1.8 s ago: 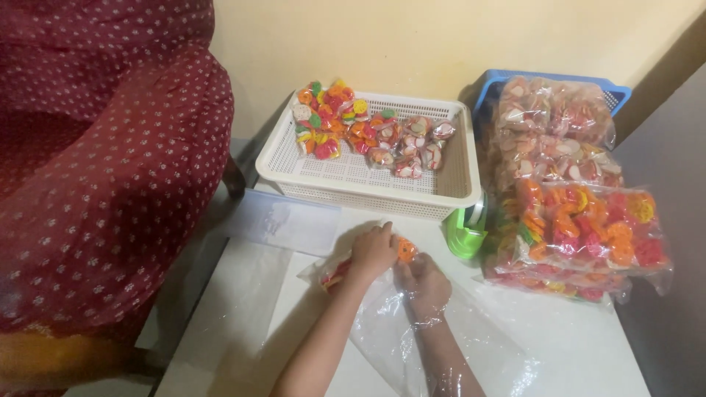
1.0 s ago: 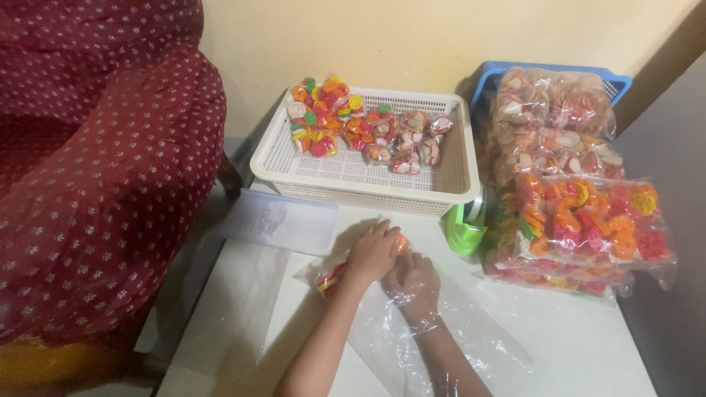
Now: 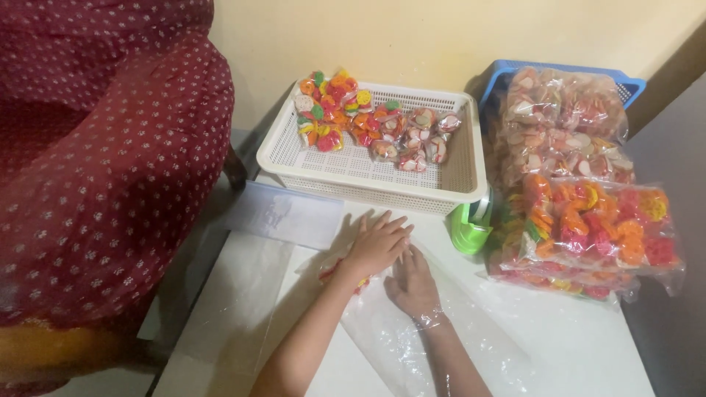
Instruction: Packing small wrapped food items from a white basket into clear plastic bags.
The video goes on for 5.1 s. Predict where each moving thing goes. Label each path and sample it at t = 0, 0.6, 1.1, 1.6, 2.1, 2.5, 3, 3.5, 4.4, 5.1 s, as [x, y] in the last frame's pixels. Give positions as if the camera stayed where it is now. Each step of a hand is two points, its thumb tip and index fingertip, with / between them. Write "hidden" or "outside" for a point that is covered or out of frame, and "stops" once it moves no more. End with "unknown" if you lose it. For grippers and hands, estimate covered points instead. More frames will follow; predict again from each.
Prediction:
large clear plastic bag: [413, 322] [418, 327] [415, 324] [418, 325] [416, 323] [415, 318] [413, 310] [408, 308] [404, 308] [398, 308]
row of colorful snack packets: [351, 270] [371, 256] [374, 254] [357, 268] [364, 263] [366, 255] [391, 235] [386, 231] [380, 232] [336, 269]
left hand: [406, 237]/[411, 232] [380, 275]/[389, 253] [394, 256]/[396, 244] [402, 252]/[410, 239] [398, 250]/[406, 232] [394, 269]/[394, 243] [365, 241]/[362, 221] [358, 254]/[351, 241] [423, 257]/[431, 244] [383, 253]/[389, 235]
right hand: [387, 277]/[399, 242] [356, 295]/[366, 270] [397, 284]/[404, 256] [383, 281]/[388, 244] [394, 279]/[397, 264] [368, 284]/[379, 272] [383, 274]/[392, 264] [375, 297]/[374, 279] [415, 307]/[427, 273] [418, 301]/[412, 282]

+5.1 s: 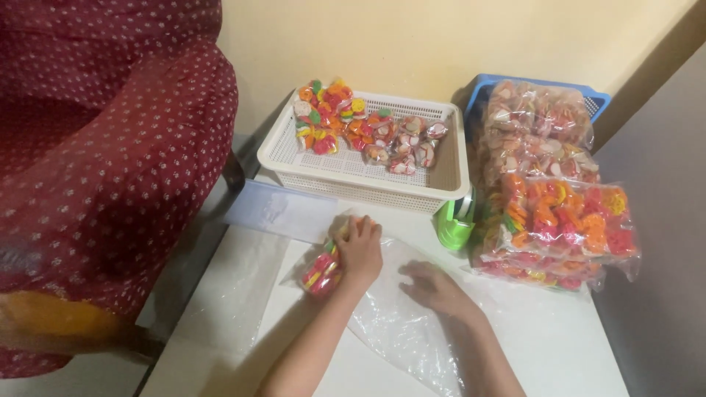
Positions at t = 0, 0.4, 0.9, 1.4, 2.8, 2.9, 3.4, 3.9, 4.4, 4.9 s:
row of colorful snack packets: [330, 262] [304, 282] [320, 274] stops
left hand: [375, 243]/[380, 227] [352, 252]/[341, 230] [402, 285]/[395, 260] [395, 236]/[400, 229] [339, 144]/[336, 145] [342, 148]/[339, 150] [363, 120]/[365, 109] [345, 115]/[343, 113] [329, 132]/[322, 139] [349, 153]/[349, 152]
right hand: [406, 285]/[401, 268] [498, 270]/[453, 285] [492, 275]/[501, 298] [456, 241]/[462, 255] [345, 139]/[347, 140] [352, 134]/[355, 136] [358, 134]/[359, 135] [362, 137]/[372, 132] [350, 148]/[362, 151] [345, 173]/[353, 150]

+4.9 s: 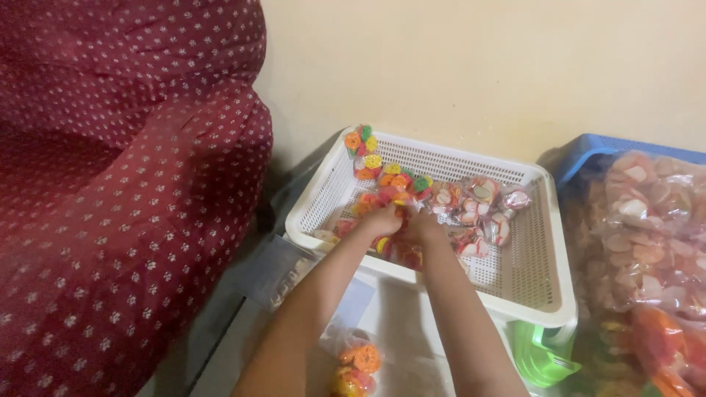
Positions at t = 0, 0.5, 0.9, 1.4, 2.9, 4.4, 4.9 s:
large clear plastic bag: [414, 375] [414, 375] [414, 375] [414, 376] outside outside outside
orange and white snack packet: [404, 214] [415, 201] [540, 285] outside outside hidden hidden
left hand: [401, 222]/[400, 218] [420, 212]/[429, 194] outside outside outside [445, 264]/[420, 245] [442, 255]/[456, 241]
right hand: [391, 242]/[404, 211] [408, 206]/[414, 198] [530, 328]/[557, 281] outside outside [430, 266]/[438, 253] [460, 251]/[460, 243]

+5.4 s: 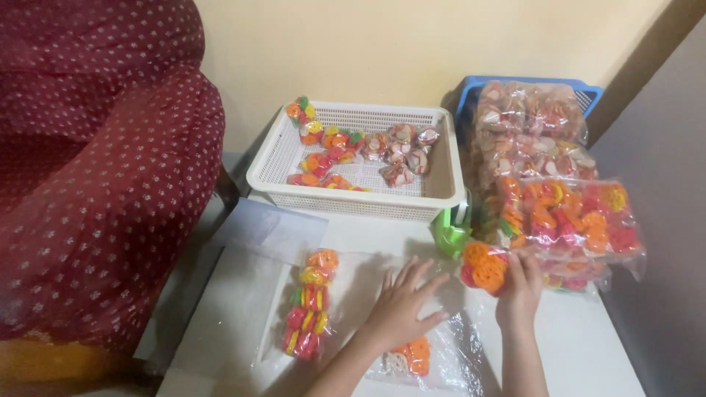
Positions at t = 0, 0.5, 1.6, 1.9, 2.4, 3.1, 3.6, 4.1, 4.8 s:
orange and red snack packet: [484, 268] [487, 320] [402, 311] [402, 311] [402, 311] hidden hidden hidden [387, 295]
yellow, pink and orange snack packet: [340, 183] [340, 183] [340, 183] [349, 185] [351, 186] [452, 235] [490, 294] [489, 326] [445, 315]
left hand: [445, 311]/[448, 274] [434, 325]/[441, 303] [376, 226]/[382, 217] [344, 183]/[351, 175] [348, 189]/[355, 177] [432, 319]/[436, 284] [419, 306]/[427, 290] [423, 300]/[430, 283] [427, 308]/[435, 288]
right hand: [510, 255]/[511, 255] [504, 301]/[499, 308] [429, 235]/[423, 233] [361, 183]/[357, 178] [349, 203]/[358, 188] [442, 249]/[462, 227] [485, 299]/[506, 288] [488, 322]/[493, 312] [447, 314]/[451, 299]

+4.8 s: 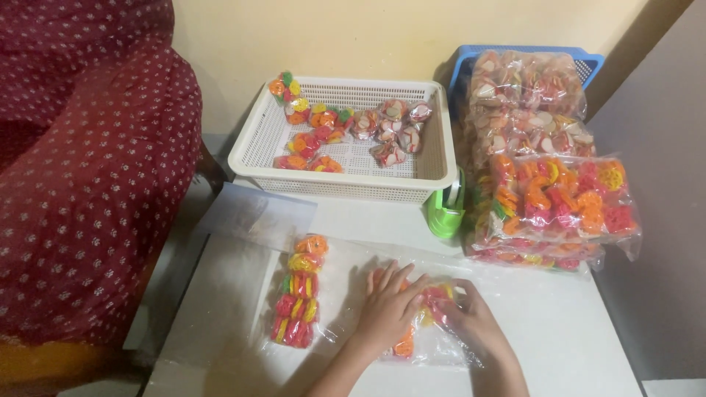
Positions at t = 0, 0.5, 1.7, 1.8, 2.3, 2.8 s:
large clear plastic bag: [370, 301] [373, 304] [370, 283] stops
orange and red snack packet: [381, 281] [347, 284] stops
yellow, pink and orange snack packet: [438, 304] hidden hidden hidden hidden [387, 296]
orange, yellow and red snack packet: [325, 164] [325, 164] [322, 173] [325, 176] [326, 176] [365, 161]
left hand: [420, 297]/[428, 276] [410, 289]/[419, 267] [319, 172]/[324, 163] [322, 170]/[331, 158] [321, 165]/[329, 165] [359, 160]/[356, 140]
right hand: [441, 302]/[444, 286] [465, 286]/[461, 283] [325, 188]/[323, 164] [335, 187]/[332, 162] [329, 189]/[338, 173] [358, 169]/[367, 145]

